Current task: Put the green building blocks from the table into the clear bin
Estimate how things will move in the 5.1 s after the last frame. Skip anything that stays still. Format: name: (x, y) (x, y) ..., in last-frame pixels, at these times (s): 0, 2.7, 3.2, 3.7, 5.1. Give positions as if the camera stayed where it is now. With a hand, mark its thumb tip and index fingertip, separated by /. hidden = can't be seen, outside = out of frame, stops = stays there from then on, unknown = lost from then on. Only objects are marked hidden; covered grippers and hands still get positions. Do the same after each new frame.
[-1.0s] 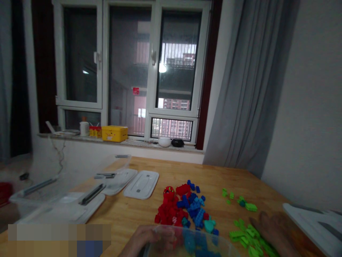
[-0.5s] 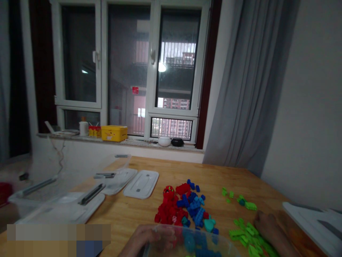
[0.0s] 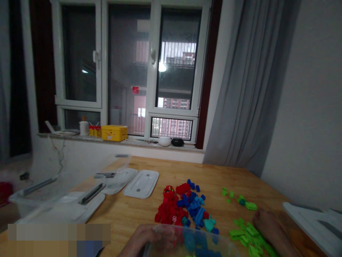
right hand: (257, 215)/(255, 219) (250, 211)/(249, 205) unknown

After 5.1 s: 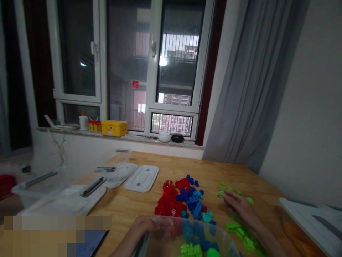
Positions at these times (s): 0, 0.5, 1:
small green building block: (221, 193) (214, 229) (215, 228)
right hand: (224, 195)/(221, 192) (222, 235)/(210, 226) (224, 235)/(209, 224)

